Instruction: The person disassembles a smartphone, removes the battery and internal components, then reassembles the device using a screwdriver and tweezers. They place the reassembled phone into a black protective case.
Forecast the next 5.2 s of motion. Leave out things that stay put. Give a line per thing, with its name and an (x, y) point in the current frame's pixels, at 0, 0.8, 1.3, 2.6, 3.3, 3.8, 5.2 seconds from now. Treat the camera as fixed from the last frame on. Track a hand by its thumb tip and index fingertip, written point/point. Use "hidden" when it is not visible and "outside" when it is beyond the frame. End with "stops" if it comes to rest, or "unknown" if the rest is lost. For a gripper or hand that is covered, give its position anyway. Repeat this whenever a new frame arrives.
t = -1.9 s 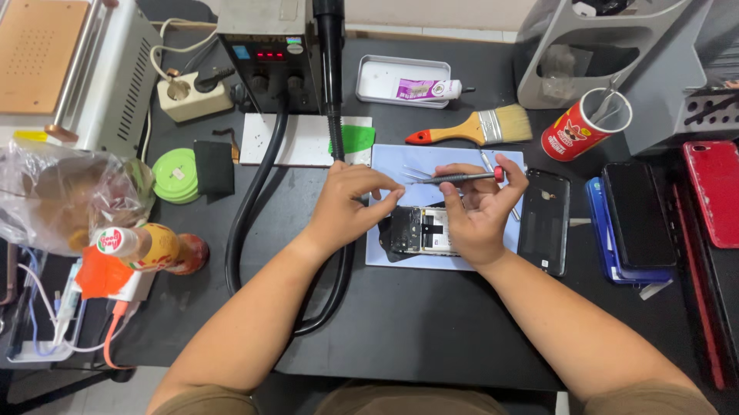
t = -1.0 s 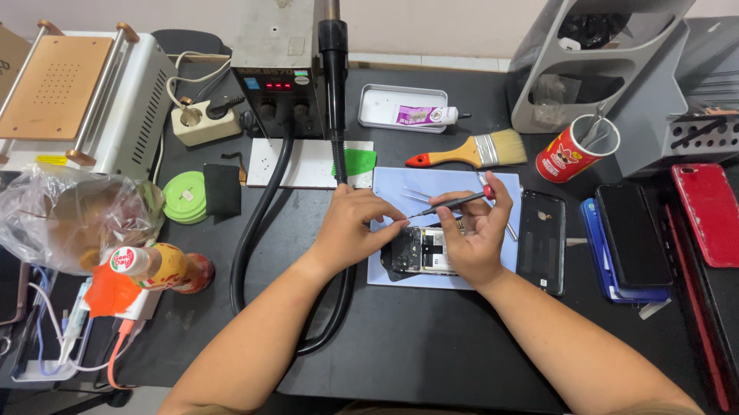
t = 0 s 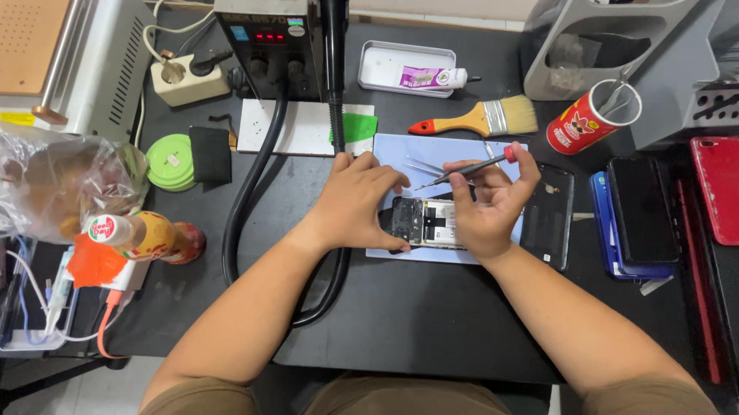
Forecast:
red-capped precision screwdriver: (468, 168) (443, 188) (433, 192) (429, 189) (450, 178) (451, 182) (461, 184)
opened smartphone: (434, 224) (425, 209) stops
left hand: (402, 251)/(403, 191) (399, 233)/(390, 188) (399, 233)/(391, 188) (398, 234)/(404, 198) (407, 205)/(400, 194) (407, 200)/(400, 195) (404, 195)/(401, 194)
right hand: (453, 179)/(510, 145) (431, 196)/(458, 168) (427, 201)/(447, 174) (423, 205)/(437, 180) (438, 192)/(477, 160) (439, 194)/(478, 170) (450, 192)/(498, 171)

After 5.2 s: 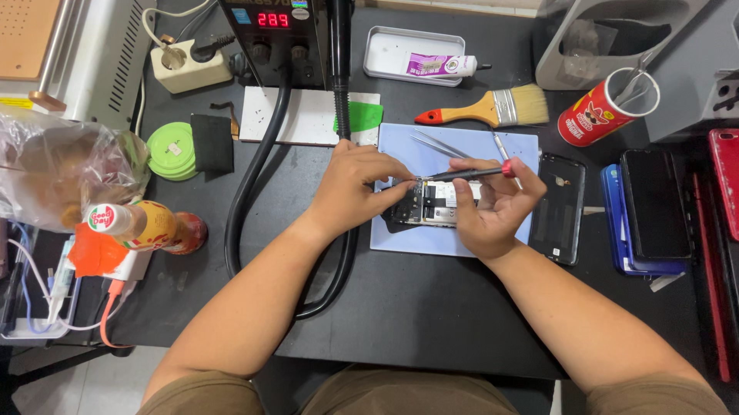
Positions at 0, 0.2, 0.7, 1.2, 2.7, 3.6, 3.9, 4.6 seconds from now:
red-capped precision screwdriver: (469, 174) (469, 175) (466, 175) (462, 174) (522, 167) (513, 165) stops
left hand: (410, 186)/(407, 184) (411, 192)/(407, 187) (411, 191)/(406, 186) (417, 199)/(411, 183) (422, 229)/(439, 201) stops
right hand: (457, 183)/(507, 161) (457, 183)/(508, 162) (452, 185)/(499, 163) (451, 182)/(498, 163) (514, 168)/(554, 145) (513, 170)/(543, 141) (515, 172)/(537, 148) (503, 176)/(529, 150)

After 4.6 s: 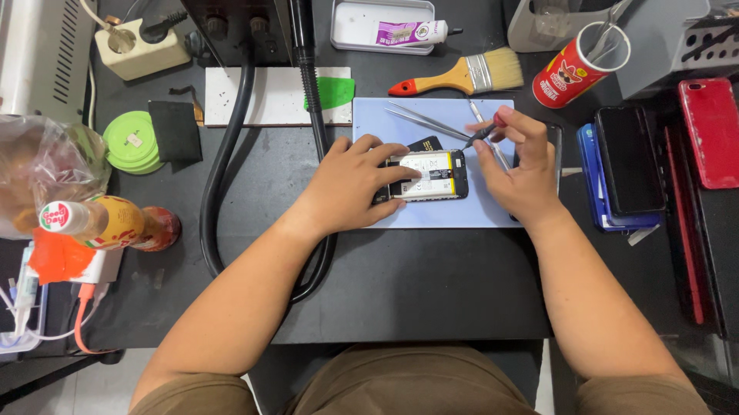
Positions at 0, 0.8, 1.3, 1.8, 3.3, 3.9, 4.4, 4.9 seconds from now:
red-capped precision screwdriver: (483, 134) (506, 142) (461, 173) stops
opened smartphone: (420, 176) (417, 181) (403, 132) (422, 179) (418, 166) (429, 167) (425, 185) (427, 161)
left hand: (400, 205)/(415, 176) (395, 212)/(410, 160) (384, 183)/(368, 111) (393, 204)/(397, 138) (399, 165)/(397, 132) (405, 179)/(403, 157) (403, 196)/(423, 178) (394, 193)/(427, 182)
right hand: (478, 145)/(502, 114) (488, 137)/(500, 129) (451, 172)/(450, 159) (455, 185)/(513, 139) (428, 208)/(443, 168) (446, 175)/(441, 178) (446, 203)/(477, 179) (434, 203)/(439, 200)

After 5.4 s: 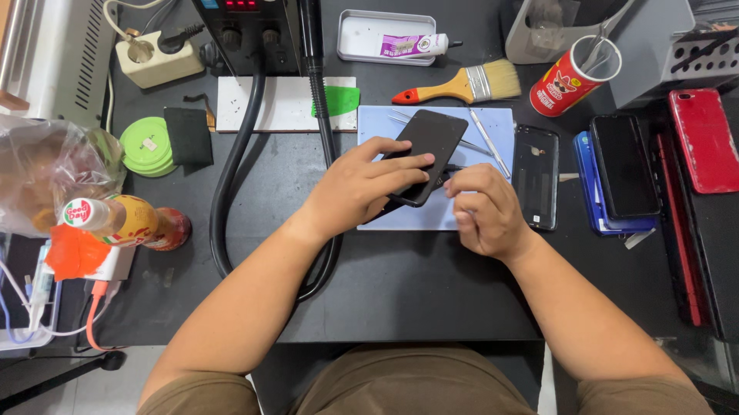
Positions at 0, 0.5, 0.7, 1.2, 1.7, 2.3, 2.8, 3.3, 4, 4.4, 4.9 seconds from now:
opened smartphone: (425, 156) (435, 163) (425, 169) (404, 163) (369, 141) (385, 150) (393, 148) (402, 155) (411, 199) (408, 210) (408, 189)
black phone back cover: (536, 178) (536, 178) (536, 178) (536, 178) (538, 174) (521, 121) (401, 150) (400, 157) (408, 199) (406, 210) (407, 189)
left hand: (385, 188)/(421, 175) (387, 196)/(421, 185) (410, 184)/(416, 161) (406, 166)/(406, 140) (370, 137)/(369, 114) (374, 139)/(388, 120) (366, 132)/(399, 123) (373, 134)/(405, 134) (411, 168)/(431, 179) (418, 181)/(431, 194) (398, 158)/(419, 173)
right hand: (451, 205)/(460, 206) (453, 171)/(476, 140) (457, 171)/(463, 155) (438, 187)/(435, 166) (502, 203)/(537, 180) (552, 151)/(557, 152) (445, 175)/(439, 175) (419, 194)/(432, 176) (463, 169)/(446, 180) (458, 173)/(446, 169) (460, 169)/(449, 173)

